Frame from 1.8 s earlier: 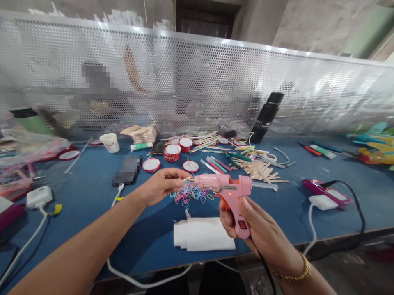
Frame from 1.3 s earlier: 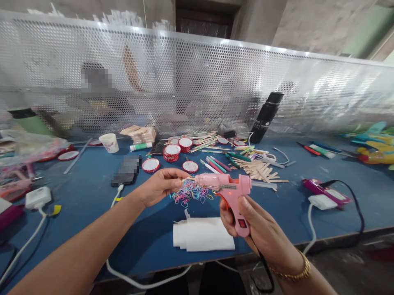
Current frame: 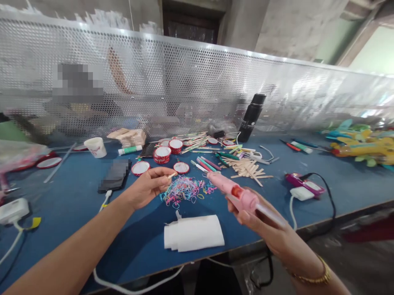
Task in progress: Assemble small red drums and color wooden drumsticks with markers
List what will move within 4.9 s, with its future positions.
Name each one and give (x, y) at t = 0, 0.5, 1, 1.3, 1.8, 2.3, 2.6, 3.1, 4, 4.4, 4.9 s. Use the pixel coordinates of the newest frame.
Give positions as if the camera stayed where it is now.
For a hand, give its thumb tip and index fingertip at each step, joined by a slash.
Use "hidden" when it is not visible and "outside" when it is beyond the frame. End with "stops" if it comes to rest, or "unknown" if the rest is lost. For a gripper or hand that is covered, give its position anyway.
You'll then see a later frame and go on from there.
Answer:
pink hot glue gun: (237, 195) (260, 200) stops
short wooden stick piece: (172, 175) (173, 176) (172, 175) (171, 176) (169, 174) (163, 166) (159, 164) (162, 165) stops
small red drum with white face: (181, 168) (181, 168) (181, 168) (181, 168) (180, 167) (181, 168) (178, 179) (175, 186) stops
left hand: (168, 180)/(173, 174) (170, 181)/(173, 175) (173, 181)/(173, 173) (171, 181)/(173, 174) (169, 179)/(170, 171) (162, 171)/(164, 165) (158, 168)/(162, 164) (159, 170)/(160, 168) (160, 171)/(164, 166) stops
right hand: (238, 209)/(229, 203) (269, 204)/(266, 197) (202, 173)/(203, 166) (174, 165)/(186, 161) (177, 168)/(186, 160) (186, 177)/(188, 162) (179, 191)/(185, 170) (173, 198)/(181, 176) stops

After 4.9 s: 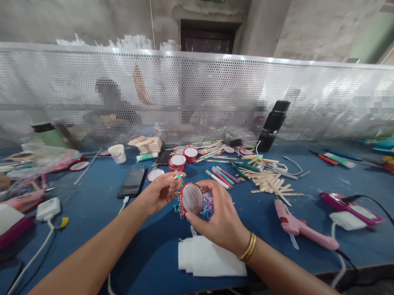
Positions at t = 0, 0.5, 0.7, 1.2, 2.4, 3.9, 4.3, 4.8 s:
short wooden stick piece: (179, 176) (178, 177) (179, 176) (179, 177) (194, 168) (183, 177) stops
small red drum with white face: (191, 199) (191, 199) (191, 199) (193, 198) (197, 189) (189, 201) stops
left hand: (176, 179)/(183, 175) (177, 179)/(183, 176) (176, 180)/(183, 175) (177, 179)/(183, 175) (189, 187)/(187, 193) (180, 175)/(188, 177) (180, 175)/(188, 178) (180, 173)/(192, 177)
right hand: (191, 211)/(198, 187) (191, 211)/(198, 188) (191, 211)/(198, 187) (191, 210)/(199, 187) (205, 184)/(208, 190) (195, 194)/(200, 198) stops

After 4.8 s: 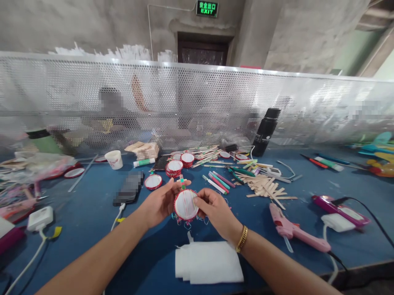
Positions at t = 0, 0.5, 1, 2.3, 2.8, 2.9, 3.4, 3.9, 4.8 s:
short wooden stick piece: (182, 181) (184, 177) (188, 172) (181, 177) (179, 179) (178, 179) (179, 179) hidden hidden
small red drum with white face: (187, 205) (188, 200) (192, 193) (190, 199) (188, 201) (188, 201) (189, 201) (195, 168) (150, 180)
left hand: (178, 179)/(189, 183) (177, 180)/(188, 186) (187, 188)/(191, 195) (176, 176)/(187, 180) (177, 178)/(185, 180) (176, 178)/(185, 180) (175, 177)/(187, 179) (172, 181)/(180, 186) (178, 285)/(189, 293)
right hand: (193, 198)/(198, 203) (196, 194)/(199, 199) (200, 188)/(203, 189) (187, 212)/(194, 189) (185, 215)/(192, 191) (184, 215)/(192, 191) (186, 212)/(192, 190) (191, 178)/(199, 163) (142, 187)/(157, 175)

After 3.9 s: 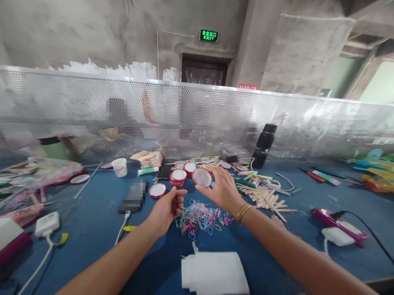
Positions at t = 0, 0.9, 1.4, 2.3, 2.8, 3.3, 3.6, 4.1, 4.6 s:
small red drum with white face: (202, 178) (157, 188) stops
thin wooden drumstick: hidden (169, 210) (169, 210) (169, 210) (169, 210) (169, 210) (169, 210) (183, 212) (184, 213)
left hand: (181, 189)/(187, 194) (192, 288)/outside (192, 291)/(205, 294) outside outside (184, 194)/(190, 194) (178, 199)/(185, 197) (177, 200)/(178, 207) (172, 208)/(173, 210)
right hand: (199, 187)/(206, 173) (150, 194)/(164, 183) (155, 191)/(169, 183) (165, 199)/(172, 188) (166, 199)/(171, 193) unknown

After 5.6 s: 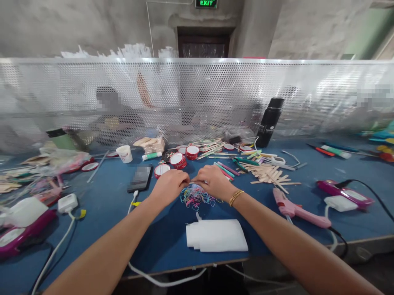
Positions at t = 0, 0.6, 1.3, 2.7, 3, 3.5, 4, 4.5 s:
thin wooden drumstick: (192, 182) (195, 180) (209, 177) (211, 175) (194, 163) (189, 166) (182, 173) (194, 166)
left hand: (185, 182)/(188, 185) (183, 186)/(190, 183) (194, 202)/(191, 181) (190, 186)/(185, 182) (187, 182)/(190, 183) (175, 181)/(182, 175) (172, 177)/(178, 169) (180, 175)/(186, 171)
right hand: (194, 182)/(193, 183) (205, 181)/(201, 182) (217, 187)/(213, 187) (219, 184)/(214, 183) (202, 169)/(200, 170) (198, 172)/(196, 173) (194, 176)/(190, 177) (202, 177)/(199, 176)

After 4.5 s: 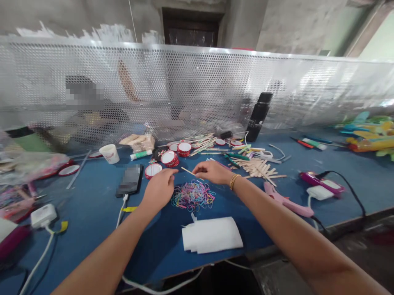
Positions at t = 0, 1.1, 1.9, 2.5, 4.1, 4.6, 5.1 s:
thin wooden drumstick: (190, 173) (212, 149) (184, 166) hidden hidden hidden hidden
left hand: (173, 177)/(179, 172) (187, 184)/(186, 192) (193, 182)/(194, 189) (194, 192)/(189, 202) (187, 190)/(189, 195) stops
right hand: (195, 177)/(192, 177) (210, 150)/(213, 154) (181, 167)/(185, 167) (208, 147)/(209, 143) unknown

